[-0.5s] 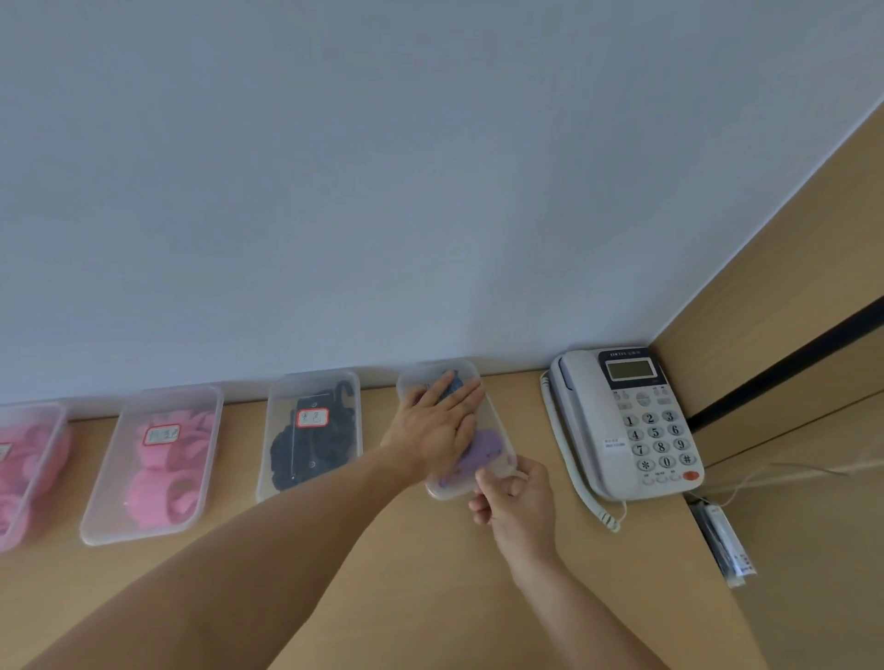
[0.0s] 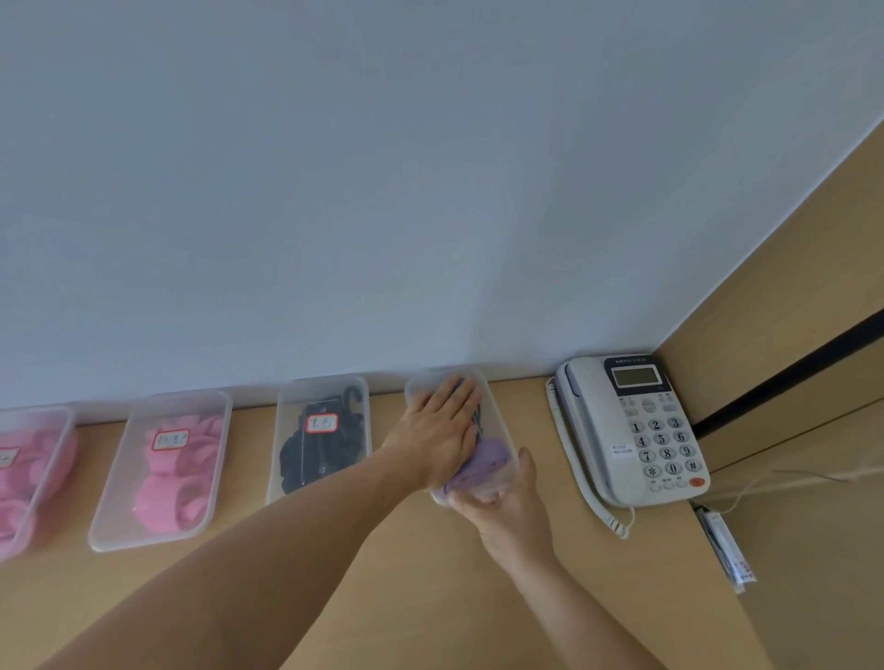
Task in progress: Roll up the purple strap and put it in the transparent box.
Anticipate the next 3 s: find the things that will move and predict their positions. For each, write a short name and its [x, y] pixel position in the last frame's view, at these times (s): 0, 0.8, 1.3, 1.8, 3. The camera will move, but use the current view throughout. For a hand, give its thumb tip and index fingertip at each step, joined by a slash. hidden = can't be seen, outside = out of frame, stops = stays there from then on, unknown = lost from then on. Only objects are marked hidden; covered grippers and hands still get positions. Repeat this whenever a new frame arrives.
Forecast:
left hand: [473, 420]/[475, 380] [408, 413]/[407, 429] [438, 408]/[420, 374] [449, 408]/[432, 371] [356, 460]/[350, 420]
right hand: [442, 491]/[521, 443] [508, 439]/[506, 453] [493, 406]/[496, 418] [482, 416]/[483, 408] [422, 457]/[430, 407]

